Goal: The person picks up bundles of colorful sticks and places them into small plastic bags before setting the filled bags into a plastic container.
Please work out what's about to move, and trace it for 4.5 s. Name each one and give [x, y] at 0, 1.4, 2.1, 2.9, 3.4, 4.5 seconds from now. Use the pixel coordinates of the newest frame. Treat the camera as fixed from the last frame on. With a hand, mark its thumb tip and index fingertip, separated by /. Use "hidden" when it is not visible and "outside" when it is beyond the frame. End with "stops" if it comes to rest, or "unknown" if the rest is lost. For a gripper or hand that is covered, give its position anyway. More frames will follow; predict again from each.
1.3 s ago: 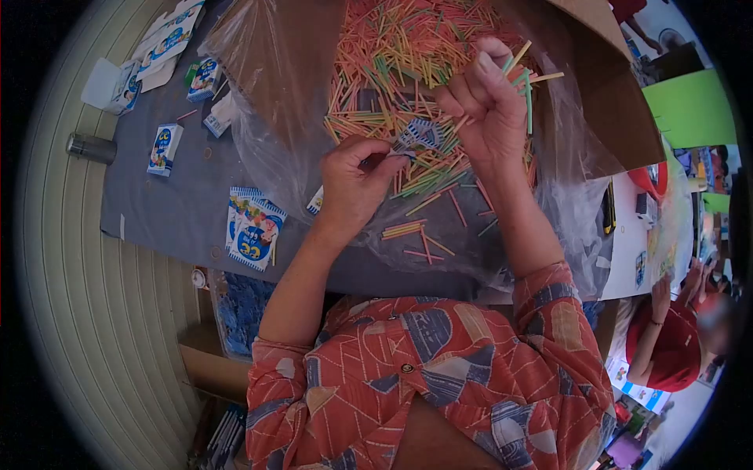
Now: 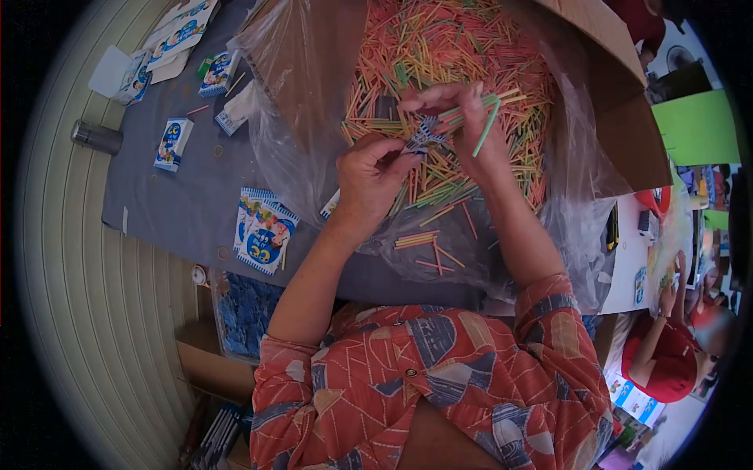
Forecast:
small blue and white plastic bag: [424, 136] [273, 244] stops
small blue and white plastic bag: hidden [368, 183] [371, 184] [370, 185] [399, 156] [400, 133]
bundle of colorful sticks: hidden hidden hidden [471, 55] [486, 98] hidden
left hand: [414, 158]/[405, 146] [378, 221]/[374, 205] [373, 219]/[369, 196] [361, 221]/[362, 211] [391, 178]/[382, 172] [402, 156]/[395, 143]
right hand: [469, 81]/[422, 98] [453, 43]/[456, 34] [437, 50]/[429, 35] [433, 61]/[432, 52] [449, 75]/[416, 80] [413, 96]/[376, 91]

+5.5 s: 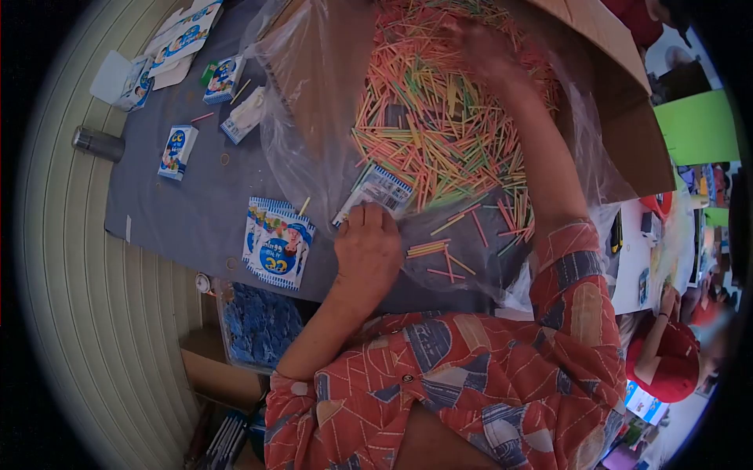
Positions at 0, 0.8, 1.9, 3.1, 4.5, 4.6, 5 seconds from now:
small blue and white plastic bag: [379, 194] [371, 222] [400, 209] [281, 231] [274, 263] stops
small blue and white plastic bag: hidden hidden hidden [379, 217] [387, 200] [393, 196] [415, 173]
bundle of colorful sticks: hidden [495, 115] [469, 168] hidden hidden hidden hidden
left hand: [387, 235]/[384, 215] [385, 236]/[381, 227] [406, 206]/[402, 191] [325, 241]/[312, 223] [379, 216]/[370, 213] [389, 212]/[378, 207] [418, 191]/[414, 176]
right hand: [452, 43]/[455, 32] [470, 103]/[451, 105] [470, 152]/[397, 162] [449, 67]/[446, 58] [473, 96]/[420, 112] [462, 115]/[405, 132] [430, 142]/[389, 135]

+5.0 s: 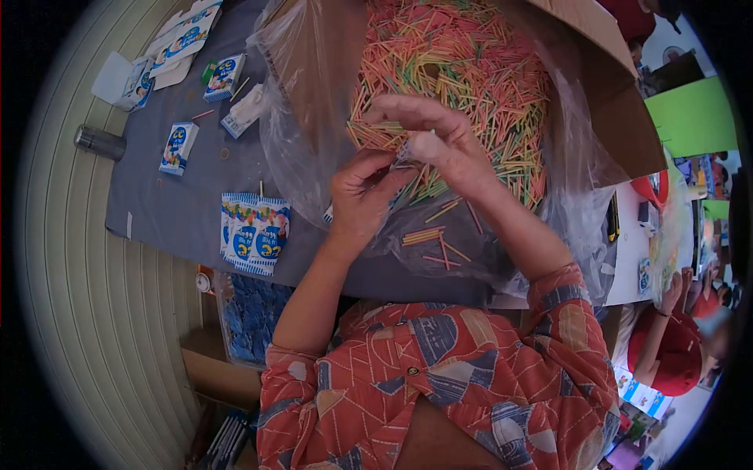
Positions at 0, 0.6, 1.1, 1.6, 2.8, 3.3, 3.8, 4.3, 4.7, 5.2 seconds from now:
small blue and white plastic bag: [402, 156] [387, 162] [279, 229] [285, 247] [285, 247] [285, 247] [285, 247] hidden hidden hidden
small blue and white plastic bag: hidden hidden [366, 203] [372, 192] [386, 178] [416, 146] [426, 138] [288, 233] [286, 245] [286, 245]
small blue and white plastic bag: hidden hidden hidden hidden hidden hidden hidden [367, 201] [373, 190] [378, 189]
bundle of colorful sticks: hidden hidden hidden [449, 47] [454, 134] [478, 112] hidden hidden hidden hidden
left hand: [407, 175]/[402, 160] [374, 168]/[380, 159] [275, 243]/[267, 233] [375, 230]/[374, 215] [392, 192]/[383, 179] [419, 168]/[410, 152] [432, 154]/[427, 137] [291, 239]/[281, 217] [384, 229]/[380, 214] [389, 221]/[375, 207]
right hand: [413, 119]/[375, 117] [437, 61]/[428, 47] [436, 65]/[429, 50] [466, 62]/[461, 48] [433, 114]/[383, 139] [463, 90]/[415, 109] [450, 103]/[403, 108] [429, 63]/[438, 53] [462, 77]/[484, 56] [464, 77]/[476, 59]

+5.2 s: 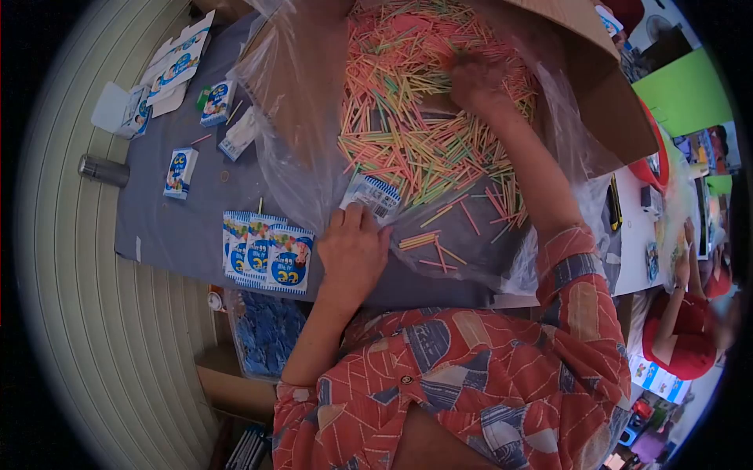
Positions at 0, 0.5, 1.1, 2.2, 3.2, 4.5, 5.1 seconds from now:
small blue and white plastic bag: [371, 199] [370, 205] [364, 215] [408, 156] [377, 185] [412, 191] [326, 274]
bundle of colorful sticks: hidden [456, 63] [488, 66] [452, 128] [367, 177] hidden hidden
left hand: [384, 229]/[369, 216] [377, 235]/[372, 224] [362, 240]/[358, 218] [401, 177]/[399, 163] [359, 203]/[354, 186] [406, 206]/[400, 186] [314, 269]/[314, 252]
right hand: [450, 80]/[460, 60] [444, 71]/[452, 59] [464, 52]/[448, 58] [430, 109]/[393, 140] [442, 180]/[423, 156] [407, 193]/[396, 175] [402, 211]/[383, 194]

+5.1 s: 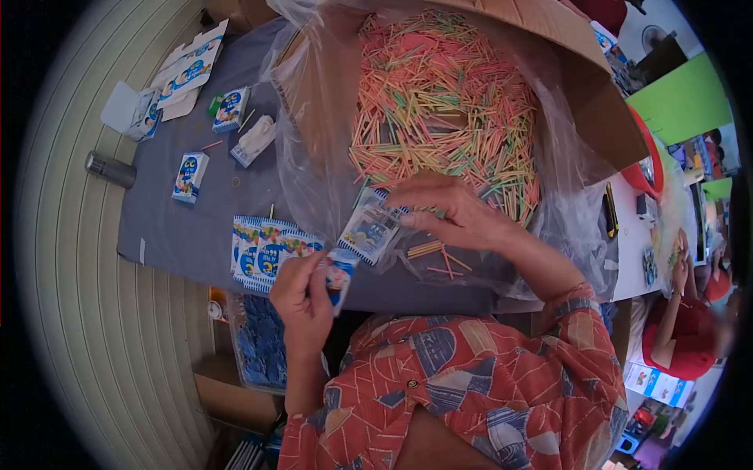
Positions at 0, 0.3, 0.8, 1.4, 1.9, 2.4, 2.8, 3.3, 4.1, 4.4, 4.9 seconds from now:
small blue and white plastic bag: [334, 277] [300, 249] [290, 267] [290, 267] [290, 267] [290, 267] [290, 267] [290, 267] hidden hidden hidden
small blue and white plastic bag: [371, 227] [371, 227] [379, 209] [380, 213] [375, 214] [375, 223] [378, 222] [374, 213] [308, 248] [299, 251] [299, 251]
small blue and white plastic bag: hidden hidden hidden hidden hidden hidden hidden hidden [379, 226] [384, 211] [379, 210]
bundle of colorful sticks: hidden hidden hidden [473, 59] [475, 71] [472, 98] [455, 128] [417, 155] hidden hidden hidden
left hand: [326, 269]/[328, 253] [300, 248]/[288, 232] [386, 244]/[380, 229] [383, 237]/[375, 225] [376, 242]/[373, 233] [366, 239]/[361, 235] [371, 244]/[370, 242] [369, 224]/[360, 219] [305, 262]/[300, 244] [389, 240]/[379, 219] [382, 247]/[376, 229]
right hand: [412, 214]/[394, 199] [455, 109]/[451, 94] [447, 104]/[448, 86] [463, 61]/[454, 60] [454, 61]/[439, 64] [467, 70]/[436, 77] [432, 118]/[400, 125] [405, 132]/[357, 158] [427, 118]/[419, 122] [395, 104]/[415, 96] [428, 93]/[430, 75]

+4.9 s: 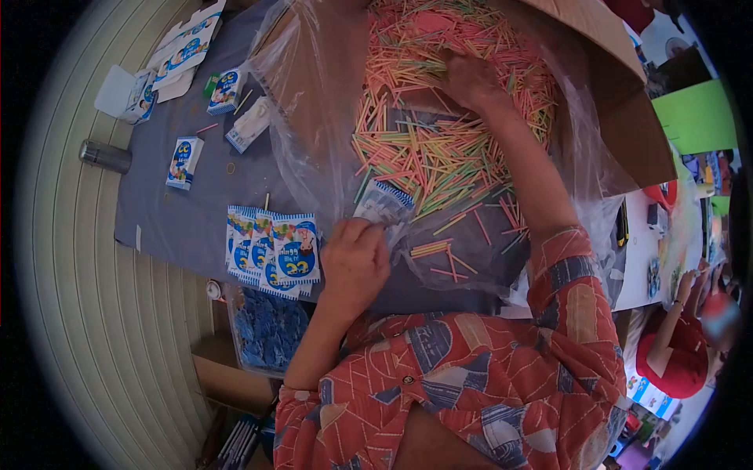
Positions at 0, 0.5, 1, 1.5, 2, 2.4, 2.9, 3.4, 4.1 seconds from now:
small blue and white plastic bag: [382, 206] [382, 210] [386, 214] [392, 188] [438, 154] [420, 202] [298, 246] [295, 255] [295, 255]
small blue and white plastic bag: hidden hidden hidden hidden hidden hidden [374, 226] [381, 211] [387, 217]
bundle of colorful sticks: hidden [482, 69] [483, 76] [476, 101] [487, 138] hidden hidden hidden hidden
left hand: [384, 246]/[379, 227] [375, 245]/[377, 232] [374, 234]/[370, 224] [383, 208]/[374, 200] [436, 181]/[433, 165] [425, 214]/[424, 196] [318, 251]/[302, 241] [394, 245]/[390, 238] [386, 248]/[390, 240]
right hand: [441, 78]/[445, 58] [451, 63]/[455, 61] [462, 57]/[444, 52] [476, 57]/[406, 66] [456, 134]/[403, 116] [434, 188]/[377, 163] [476, 184]/[448, 138] [463, 171]/[454, 152] [468, 124]/[460, 125]

